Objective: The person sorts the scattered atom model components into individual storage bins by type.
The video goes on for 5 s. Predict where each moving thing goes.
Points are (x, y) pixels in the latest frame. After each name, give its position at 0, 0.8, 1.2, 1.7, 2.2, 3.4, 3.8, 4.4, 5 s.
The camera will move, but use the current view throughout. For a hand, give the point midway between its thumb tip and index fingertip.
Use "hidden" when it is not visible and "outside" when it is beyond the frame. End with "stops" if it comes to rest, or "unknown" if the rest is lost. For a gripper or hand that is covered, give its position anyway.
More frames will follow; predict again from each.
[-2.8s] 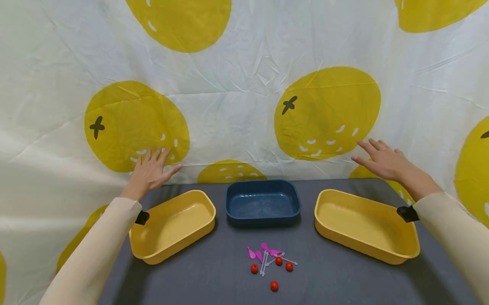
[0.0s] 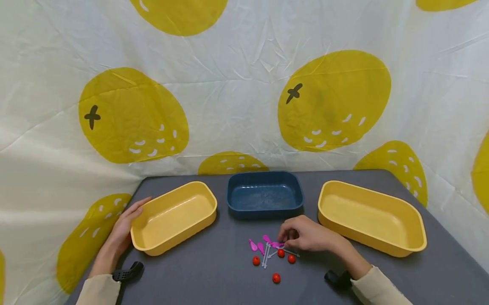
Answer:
thin grey bond stick: (277, 252) (277, 252) (276, 249) (277, 243) (278, 237) (275, 231) (266, 223) (243, 211) (216, 202)
right hand: (287, 245) (290, 250) (291, 249) (290, 242) (290, 236) (289, 230) (279, 223) (255, 210) (227, 201)

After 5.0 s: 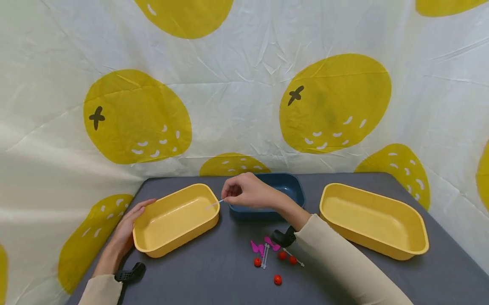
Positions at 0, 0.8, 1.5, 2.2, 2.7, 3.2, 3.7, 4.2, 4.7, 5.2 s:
thin grey bond stick: (218, 202) (181, 205) (170, 210) (163, 216) (164, 219) (165, 222) (167, 224) (170, 224) (173, 222) (174, 221)
right hand: (229, 202) (194, 203) (182, 209) (174, 218) (177, 220) (178, 221) (178, 223) (181, 221) (185, 219) (186, 219)

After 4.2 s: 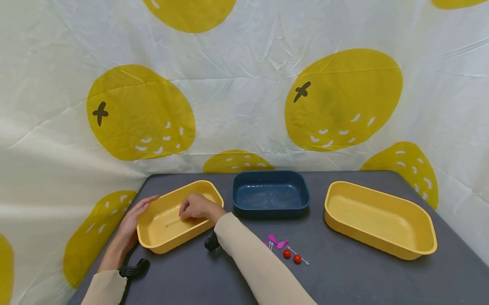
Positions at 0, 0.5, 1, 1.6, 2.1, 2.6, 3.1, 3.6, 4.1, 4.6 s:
right hand: (185, 218) (189, 217) (190, 217) (188, 215) (181, 202) (193, 190) (229, 190) (280, 214) (306, 245) (311, 258)

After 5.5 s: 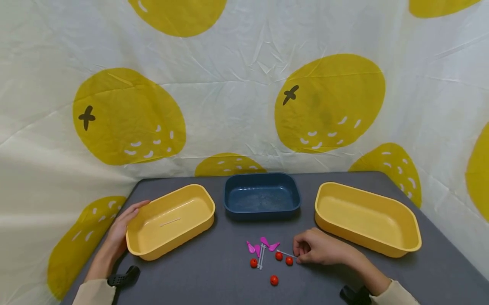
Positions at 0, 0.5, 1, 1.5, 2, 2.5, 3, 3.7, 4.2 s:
thin grey bond stick: (287, 253) (288, 253) (289, 250) (289, 248) (289, 246) (287, 239) (286, 236) (283, 235) (276, 227)
right hand: (303, 261) (304, 257) (304, 252) (303, 250) (304, 248) (302, 243) (301, 240) (297, 237) (291, 230)

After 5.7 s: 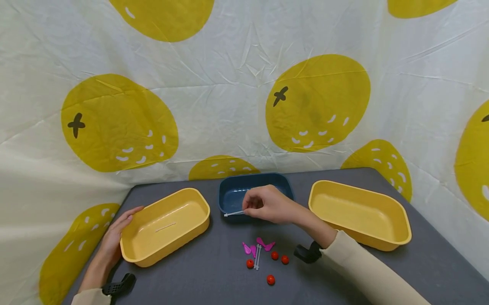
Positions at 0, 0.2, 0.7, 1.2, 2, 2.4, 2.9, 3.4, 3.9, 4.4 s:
thin grey bond stick: (234, 213) (228, 212) (214, 208) (197, 210) (174, 213) (165, 217) (161, 219) (161, 221) stops
right hand: (248, 214) (242, 212) (228, 209) (211, 209) (188, 214) (178, 216) (174, 218) stops

